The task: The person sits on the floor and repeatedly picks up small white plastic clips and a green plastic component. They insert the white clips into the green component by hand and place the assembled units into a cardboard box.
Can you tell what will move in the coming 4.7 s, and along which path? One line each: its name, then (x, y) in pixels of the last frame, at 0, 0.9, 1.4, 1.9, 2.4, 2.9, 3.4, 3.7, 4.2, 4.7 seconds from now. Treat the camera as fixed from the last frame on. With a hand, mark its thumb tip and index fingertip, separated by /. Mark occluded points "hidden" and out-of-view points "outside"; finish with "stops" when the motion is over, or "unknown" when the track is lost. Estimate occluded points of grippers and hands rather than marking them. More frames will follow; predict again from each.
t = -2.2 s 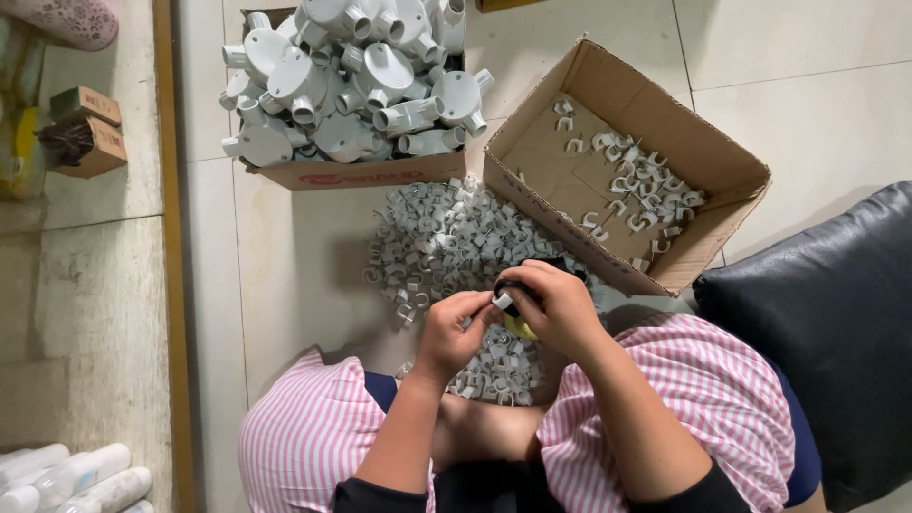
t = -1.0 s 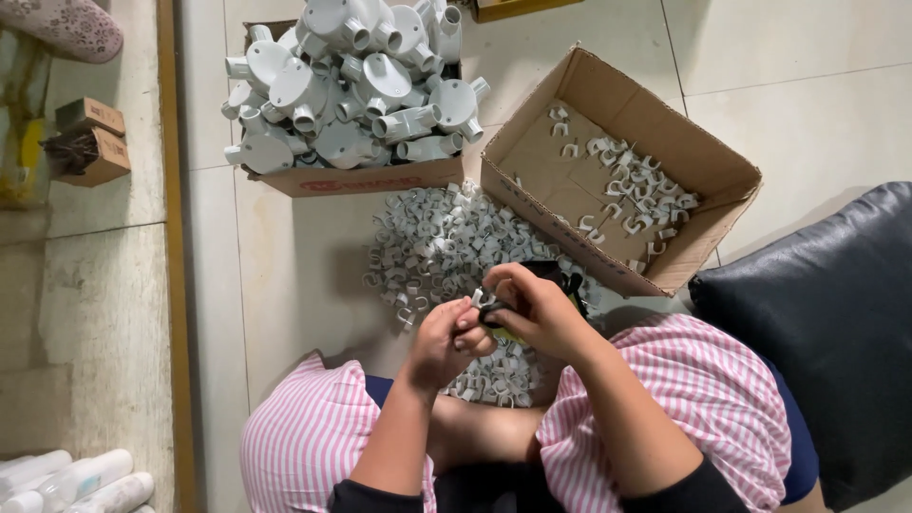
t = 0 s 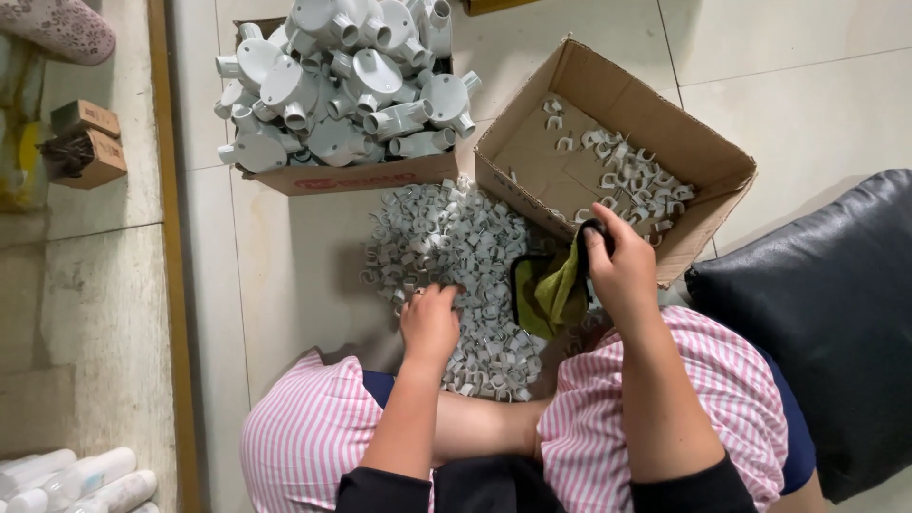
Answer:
green and black cloth: (553, 288) (541, 313) (534, 297) (529, 296) (517, 308) (521, 302) (532, 299) (530, 298) (514, 302) (525, 292)
small white plastic clip: hidden (484, 304) (483, 302) (481, 299) (479, 296) (483, 298) (473, 288) (475, 292) (477, 299) (484, 309)
left hand: (454, 314)/(455, 296) (486, 308)/(484, 295) (477, 312)/(485, 296) (465, 290)/(490, 301) (470, 295)/(483, 319) (471, 297)/(477, 324) (466, 295)/(466, 324) (465, 295)/(467, 331) (470, 303)/(466, 334) (480, 316)/(466, 340)
right hand: (590, 234)/(593, 206) (554, 281)/(549, 271) (475, 320)/(469, 299) (476, 303)/(474, 289) (491, 286)/(486, 282) (484, 299)/(468, 284) (523, 252)/(514, 256) (473, 295)/(468, 276) (511, 281)/(498, 264) (503, 310)/(494, 301)

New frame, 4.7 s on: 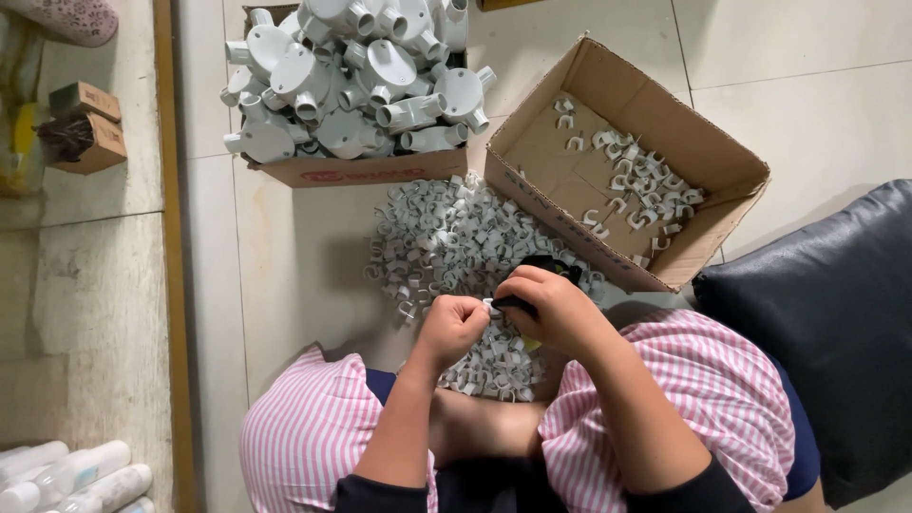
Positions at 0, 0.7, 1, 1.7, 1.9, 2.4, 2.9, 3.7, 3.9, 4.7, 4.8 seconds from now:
green and black cloth: (533, 289) (537, 291) (539, 299) (534, 301) (530, 307) (533, 309) (576, 285) (532, 289) (541, 288) (548, 289) (548, 291)
small white plastic clip: (490, 305) (494, 307) (489, 298) (503, 303) (506, 298) (512, 286) hidden hidden hidden hidden hidden
left hand: (486, 312)/(471, 336) (491, 316)/(478, 340) (485, 309)/(472, 334) (505, 316)/(483, 336) (496, 304)/(488, 332) (499, 297)/(484, 321) (478, 316)/(475, 304) (472, 287)/(467, 268) (477, 283)/(473, 267) (463, 283)/(469, 269) (466, 283)/(472, 267)
right hand: (510, 307)/(502, 297) (510, 320)/(507, 308) (524, 300)/(519, 292) (527, 275)/(523, 271) (514, 291)/(506, 289) (506, 301)/(501, 298) (659, 227)/(615, 222) (532, 267)/(516, 243) (497, 293)/(491, 269) (500, 282)/(497, 247) (499, 286)/(489, 255)

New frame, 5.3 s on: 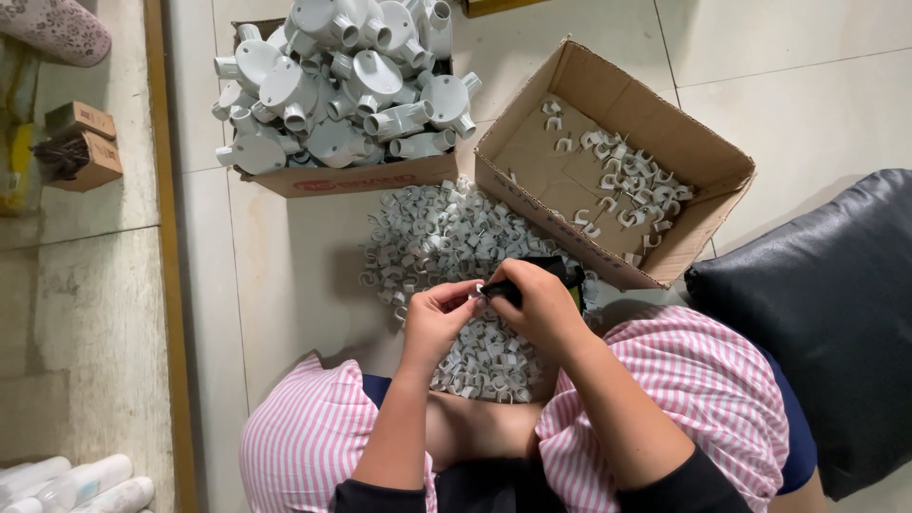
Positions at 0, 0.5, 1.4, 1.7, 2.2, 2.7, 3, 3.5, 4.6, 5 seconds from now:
green and black cloth: (536, 286) (539, 285) (539, 286) (539, 286) (541, 289) (540, 289) (539, 290) (536, 292) (519, 299) (530, 290)
small white plastic clip: (479, 289) (483, 291) (475, 303) (472, 307) (464, 289) (472, 284) (474, 286) (470, 297) stops
left hand: (484, 302)/(482, 283) (484, 301)/(484, 284) (482, 303)/(484, 284) (478, 295)/(476, 281) (464, 286)/(473, 280) (493, 305)/(480, 276) (474, 284)/(486, 277) (448, 283)/(482, 303) (454, 292)/(460, 327) (467, 291)/(467, 316)
right hand: (497, 294)/(495, 285) (495, 295)/(503, 287) (494, 307)/(495, 300) (502, 306)/(496, 298) (481, 299)/(474, 285) (483, 296)/(471, 267) (485, 297)/(475, 275) (488, 304)/(473, 286) (506, 294)/(498, 278) (492, 322)/(479, 303)

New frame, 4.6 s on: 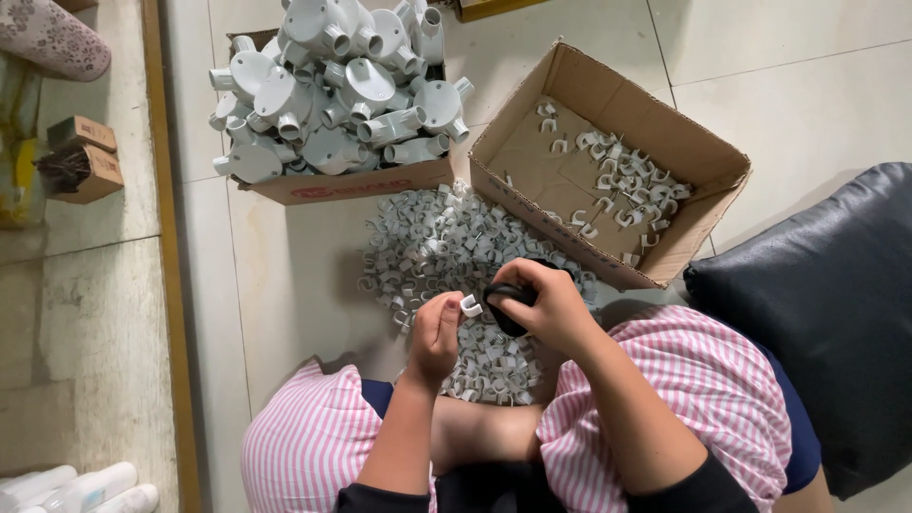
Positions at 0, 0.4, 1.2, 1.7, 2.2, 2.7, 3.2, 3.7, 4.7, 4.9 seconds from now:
green and black cloth: (513, 301) (524, 292) (518, 297) (549, 286) (547, 288) (526, 292) (513, 291) (512, 289) (533, 288) (533, 288)
small white plastic clip: (470, 305) (472, 300) (476, 299) (513, 247) (546, 201) stops
left hand: (447, 295)/(455, 330) (461, 294)/(462, 318) (460, 289)/(465, 313) (440, 364)/(406, 367) (454, 346)/(437, 346) (470, 302)/(471, 279) (476, 305)/(472, 283) (462, 291)/(462, 276) (466, 299)/(469, 283) (478, 299)/(488, 303)
right hand: (500, 296)/(492, 281) (486, 324)/(474, 306) (482, 314)/(476, 293) (604, 211)/(577, 212) (574, 223)/(560, 225) (525, 263)/(517, 245) (484, 290)/(482, 270) (494, 276)/(490, 262) (486, 304)/(478, 293) (491, 311)/(491, 304)

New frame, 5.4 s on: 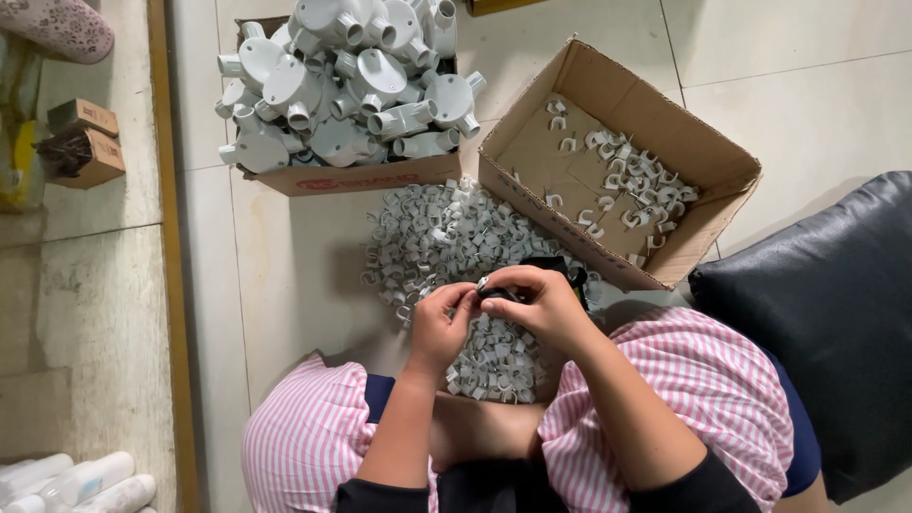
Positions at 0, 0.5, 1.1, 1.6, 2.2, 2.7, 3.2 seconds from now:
green and black cloth: (536, 285) (535, 296) (525, 292) (539, 282) (539, 287) (511, 294) (500, 306)
small white plastic clip: (483, 284) (504, 302) (491, 305) hidden hidden (469, 278) (482, 283)
left hand: (470, 288)/(481, 292) (491, 299)/(500, 305) (479, 292)/(487, 294) (479, 293)/(484, 293) (481, 297)/(477, 302) (452, 280)/(457, 280) (466, 285)/(468, 285)
right hand: (488, 303)/(484, 285) (516, 305)/(507, 294) (510, 304)/(501, 291) (490, 299)/(486, 287) (482, 295)/(477, 286) (507, 277)/(501, 265) (493, 286)/(482, 275)

